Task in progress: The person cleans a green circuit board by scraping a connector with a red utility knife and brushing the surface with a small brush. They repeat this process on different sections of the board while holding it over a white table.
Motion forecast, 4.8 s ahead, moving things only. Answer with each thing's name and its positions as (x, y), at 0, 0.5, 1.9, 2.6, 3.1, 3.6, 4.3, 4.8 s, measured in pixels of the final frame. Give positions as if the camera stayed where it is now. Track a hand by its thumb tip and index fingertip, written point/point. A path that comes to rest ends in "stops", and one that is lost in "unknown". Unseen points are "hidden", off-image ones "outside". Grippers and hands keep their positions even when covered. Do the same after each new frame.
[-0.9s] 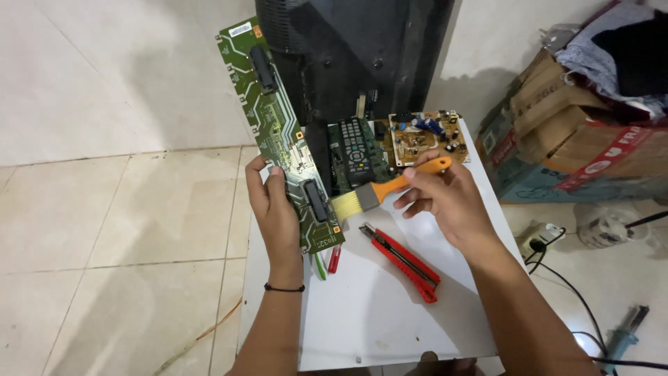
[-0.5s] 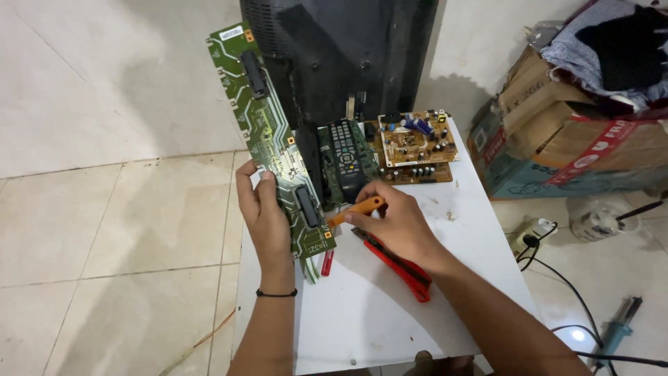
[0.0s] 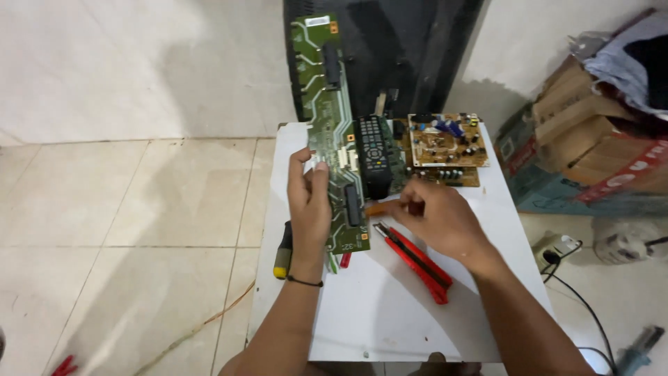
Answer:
long green circuit board: (330, 136) (323, 134) (389, 151) (390, 153) (373, 190) (377, 188) (377, 187) (383, 190)
red utility knife: (415, 263) (423, 243) (442, 206) (443, 206) (434, 216) stops
left hand: (318, 166)/(321, 155) (310, 165)/(315, 153) (380, 197)/(371, 186) (381, 205)/(372, 188) (366, 186)/(368, 170) (367, 188)/(372, 161) (377, 196)/(379, 168) (374, 204)/(381, 186)
right hand: (388, 209)/(404, 204) (403, 236)/(403, 212) (409, 205)/(413, 191) (408, 210)/(412, 195) (399, 215)/(398, 205) (404, 220)/(402, 204) (404, 216)/(403, 208) (408, 215)/(405, 209)

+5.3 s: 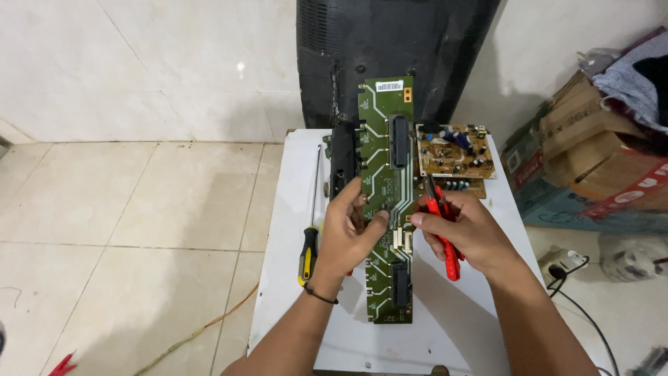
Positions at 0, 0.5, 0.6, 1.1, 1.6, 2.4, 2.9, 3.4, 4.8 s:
long green circuit board: (388, 200) (390, 205) (390, 204) (391, 203) (394, 210) (396, 211) (393, 211) (397, 207) (382, 200)
left hand: (379, 212)/(383, 201) (381, 211)/(387, 194) (380, 211)/(386, 194) (391, 212)/(389, 204) (387, 215)/(391, 200) (390, 212)/(384, 218) (381, 211)/(383, 213) (382, 225)/(376, 222) (367, 195)/(380, 196)
right hand: (414, 221)/(412, 218) (413, 220)/(413, 213) (412, 221)/(413, 214) (413, 223)/(415, 214) (413, 215)/(415, 208) (414, 209)/(417, 208) (416, 213)/(417, 206) (419, 214)/(421, 206) (431, 205)/(414, 176)

